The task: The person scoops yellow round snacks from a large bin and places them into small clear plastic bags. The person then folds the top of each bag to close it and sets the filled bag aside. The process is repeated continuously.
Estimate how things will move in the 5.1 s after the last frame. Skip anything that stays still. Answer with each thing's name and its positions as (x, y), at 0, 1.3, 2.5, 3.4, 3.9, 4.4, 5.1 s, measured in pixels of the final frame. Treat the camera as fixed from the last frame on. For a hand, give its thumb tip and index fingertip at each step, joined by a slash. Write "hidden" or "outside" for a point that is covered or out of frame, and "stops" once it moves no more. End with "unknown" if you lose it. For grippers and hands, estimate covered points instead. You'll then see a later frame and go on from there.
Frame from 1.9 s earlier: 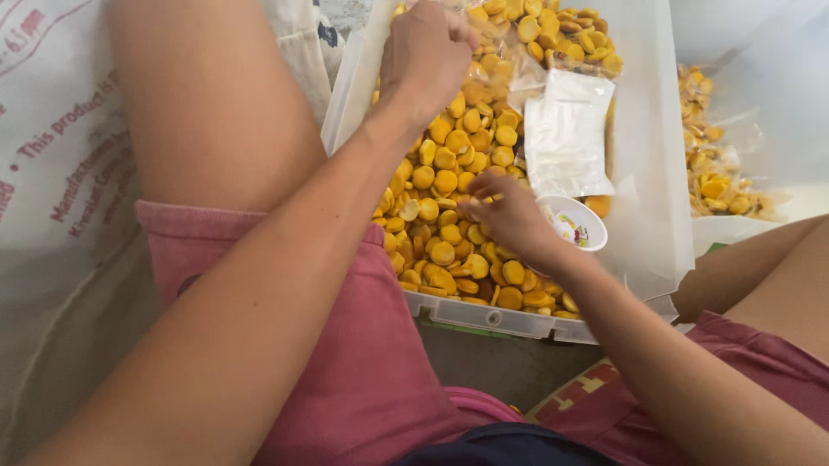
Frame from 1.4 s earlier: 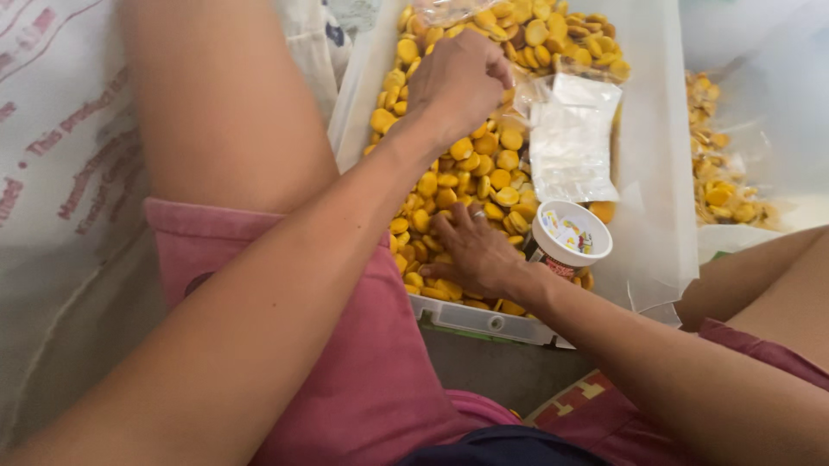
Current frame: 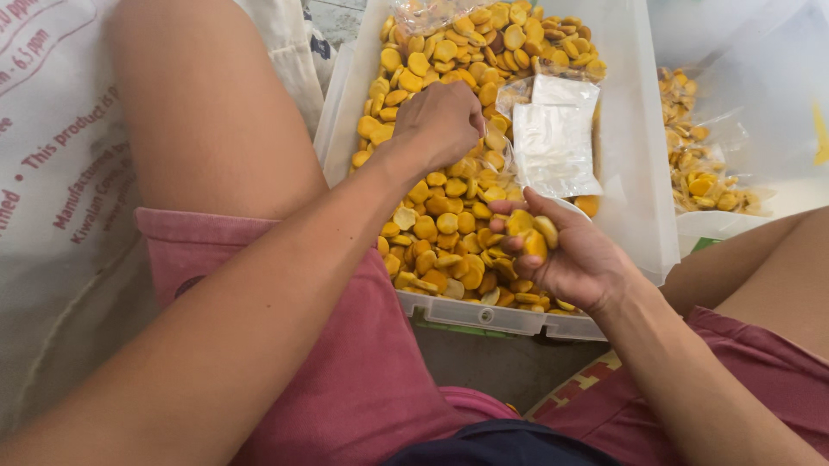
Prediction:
small clear plastic bag: (487, 155) (498, 204) (496, 170) (471, 159) (482, 159) (507, 189) (500, 185)
handful of yellow round snacks: (531, 233) (540, 182) hidden hidden hidden hidden hidden
handful of yellow round snacks: hidden hidden hidden (453, 264) (520, 205) (580, 144) hidden
left hand: (467, 131)/(477, 134) (504, 187)/(521, 170) (486, 145)/(506, 132) (464, 131)/(482, 122) (469, 143)/(489, 130) (504, 178)/(529, 164) (503, 160)/(528, 144)
right hand: (530, 194)/(498, 208) (559, 152)/(517, 173) (529, 149)/(535, 142) (446, 229)/(433, 233) (529, 172)/(493, 183) (595, 112)/(577, 110) (629, 138)/(591, 151)

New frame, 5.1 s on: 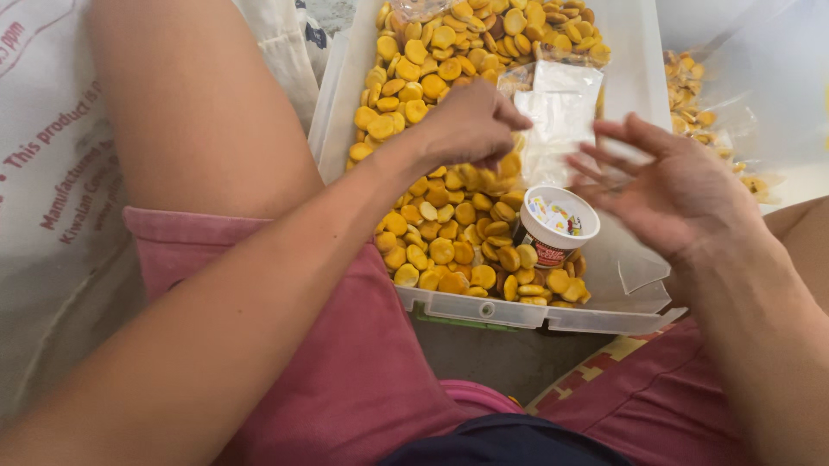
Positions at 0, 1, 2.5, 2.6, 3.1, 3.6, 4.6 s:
small clear plastic bag: (499, 172) (492, 183) (494, 189) (493, 192) (488, 159) (617, 159) hidden
small clear plastic bag: hidden hidden hidden hidden hidden (558, 145) (560, 126)
small printed paper label: hidden hidden (572, 199) (568, 157) hidden hidden hidden
left hand: (502, 147)/(528, 128) (491, 153)/(514, 145) (494, 162)/(520, 152) (494, 164)/(519, 156) (509, 103)/(538, 80) (528, 90)/(531, 68) (502, 128)/(514, 124)
right hand: (634, 121)/(594, 134) (582, 164)/(586, 157) (571, 197)/(575, 194) (575, 157)/(578, 156) (538, 161)/(541, 157) (697, 90)/(688, 96) (549, 174)/(553, 166)

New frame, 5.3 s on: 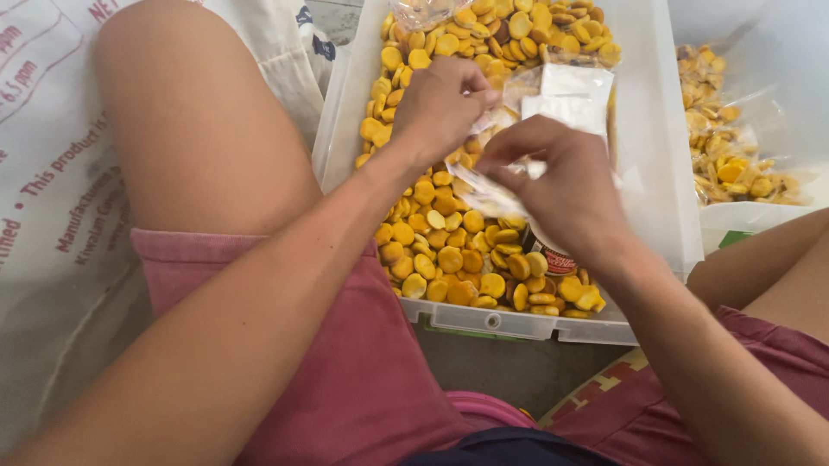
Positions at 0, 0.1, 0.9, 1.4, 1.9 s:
small clear plastic bag: (487, 175) (513, 164) (554, 175) (445, 53) (461, 132)
left hand: (500, 89)/(488, 106) (519, 96)/(497, 126) (527, 34)/(492, 131) (415, 35)/(410, 46) (441, 88)/(452, 99)
right hand: (497, 164)/(498, 150) (526, 126)/(537, 99) (582, 43)/(595, 83) (419, 230)/(430, 173) (388, 279)/(395, 235)

